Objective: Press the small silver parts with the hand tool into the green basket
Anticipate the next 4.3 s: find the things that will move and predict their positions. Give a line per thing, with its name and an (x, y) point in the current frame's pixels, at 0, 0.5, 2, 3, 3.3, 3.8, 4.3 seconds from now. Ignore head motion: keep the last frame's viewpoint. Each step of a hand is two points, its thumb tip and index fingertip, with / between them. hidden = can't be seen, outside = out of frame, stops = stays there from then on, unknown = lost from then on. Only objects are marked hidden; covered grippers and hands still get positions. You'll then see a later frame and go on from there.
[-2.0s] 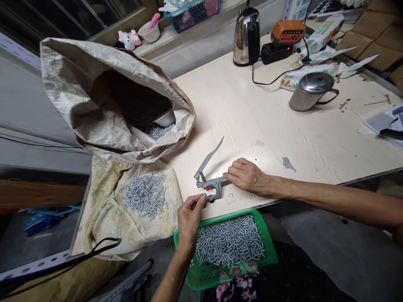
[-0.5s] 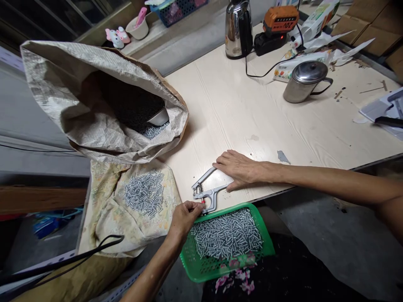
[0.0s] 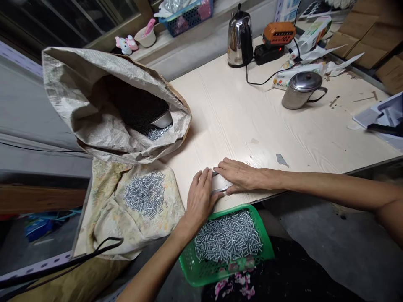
silver hand press pliers: (214, 182) (215, 182) (200, 184) (197, 187) (197, 186) (199, 189) (201, 194)
small silver pin: hidden hidden hidden (189, 195) (193, 200) (195, 203) (199, 209)
left hand: (220, 191)/(214, 174) (218, 184)/(217, 182) (177, 220)/(179, 221) (191, 198)/(189, 197) (194, 198)/(193, 201) (198, 200)/(194, 207) (205, 206)/(196, 218)
right hand: (227, 193)/(218, 176) (219, 180)/(223, 180) (214, 177)/(216, 180) (214, 177)/(218, 183) (214, 178)/(218, 184) (215, 179)/(218, 185) (217, 182)/(221, 188)

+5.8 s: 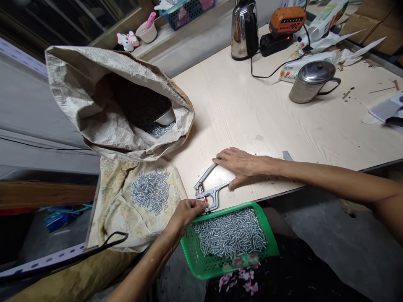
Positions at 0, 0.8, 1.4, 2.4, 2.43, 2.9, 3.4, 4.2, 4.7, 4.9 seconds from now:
silver hand press pliers: (209, 190) (220, 180) (201, 185) (202, 187) (202, 187) (202, 187) (201, 187) (201, 193) stops
small silver pin: hidden hidden hidden hidden hidden hidden (192, 194) (198, 206) stops
left hand: (212, 202)/(205, 211) (221, 182)/(221, 178) (228, 191)/(229, 185) (175, 208)/(177, 211) (169, 203)/(171, 206) (165, 187)/(168, 191) (191, 196)/(191, 197) (203, 204)/(196, 215) stops
right hand: (228, 188)/(216, 165) (223, 178)/(225, 178) (218, 155)/(219, 158) (219, 154)/(220, 160) (219, 154)/(220, 160) (219, 154)/(219, 160) (215, 187)/(217, 187) (218, 185)/(218, 189) (216, 193)/(215, 185) (220, 190)/(207, 165)

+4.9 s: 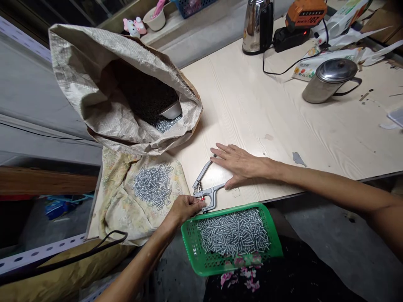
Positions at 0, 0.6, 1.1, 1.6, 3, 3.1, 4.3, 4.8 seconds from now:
silver hand press pliers: (208, 190) (208, 187) (219, 179) (203, 183) stops
left hand: (210, 202)/(197, 213) (209, 194)/(204, 192) (221, 181)/(220, 180) (222, 191)/(228, 184) (168, 186)/(169, 190) (168, 186)/(170, 189) (204, 196)/(201, 203) (202, 195)/(202, 199)
right hand: (225, 189)/(212, 162) (226, 186)/(219, 172) (222, 179)/(226, 178) (224, 159)/(224, 160) (223, 153)/(222, 157) (222, 156)/(221, 159) (223, 179)/(225, 185) (223, 179)/(226, 184)

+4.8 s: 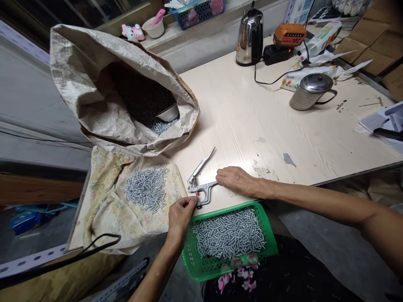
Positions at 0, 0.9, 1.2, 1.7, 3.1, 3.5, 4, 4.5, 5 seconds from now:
left hand: (199, 196)/(199, 201) (201, 198)/(199, 205) (202, 200)/(199, 207) (201, 199)/(197, 203) (190, 206)/(189, 213) (163, 209)/(164, 212) (160, 206)/(165, 207) (158, 207)/(163, 208) (189, 193)/(189, 194)
right hand: (220, 180)/(223, 185) (220, 189)/(220, 181) (225, 189)/(211, 163) (223, 184)/(218, 170) (216, 175)/(220, 177) (216, 175)/(219, 176) (216, 174)/(219, 176) (217, 173)/(219, 176) (217, 173)/(220, 179)

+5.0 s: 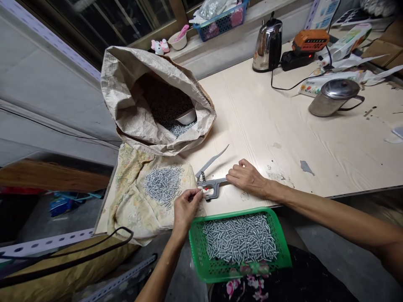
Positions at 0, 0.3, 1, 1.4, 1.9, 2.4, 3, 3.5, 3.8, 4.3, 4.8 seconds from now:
silver hand press pliers: (211, 181) (212, 181) (214, 186) (213, 185) (227, 179) (216, 186) (214, 185) (213, 180) stops
small silver pin: (203, 190) (208, 191) (209, 199) (208, 198) (208, 198) (208, 198) (211, 198) (207, 193) hidden hidden hidden
left hand: (202, 192)/(202, 193) (208, 190)/(206, 194) (215, 196)/(207, 201) (211, 192)/(206, 194) (230, 182)/(229, 177) (208, 188)/(202, 195) (209, 194)/(207, 203) (206, 184)/(206, 193) (216, 222)/(219, 227) (178, 180)/(179, 182) (172, 185)/(177, 184)
right hand: (230, 175)/(232, 181) (231, 175)/(233, 182) (233, 189)/(223, 166) (232, 186)/(226, 168) (231, 181)/(233, 177) (236, 187)/(232, 173) (233, 181)/(236, 185) (232, 180)/(235, 182) stops

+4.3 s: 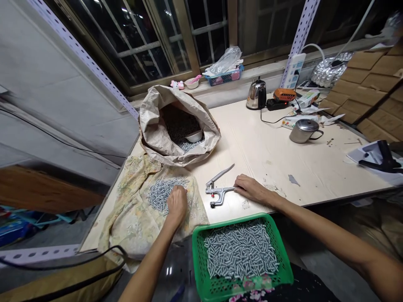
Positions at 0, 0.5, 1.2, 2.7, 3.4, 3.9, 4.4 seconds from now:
silver hand press pliers: (218, 189) (218, 189) (219, 189) (219, 196) (222, 193) (230, 187) (220, 192)
left hand: (184, 190)/(184, 193) (179, 193)/(183, 194) (183, 191)/(185, 193) (220, 206)/(213, 210) (221, 199)/(217, 196) (233, 189)/(230, 190) (211, 197)/(207, 205)
right hand: (235, 189)/(237, 191) (235, 189)/(238, 191) (234, 189)/(237, 191) (235, 193)/(239, 193) (236, 197)/(229, 183) (232, 187)/(235, 187) (237, 195)/(233, 189)

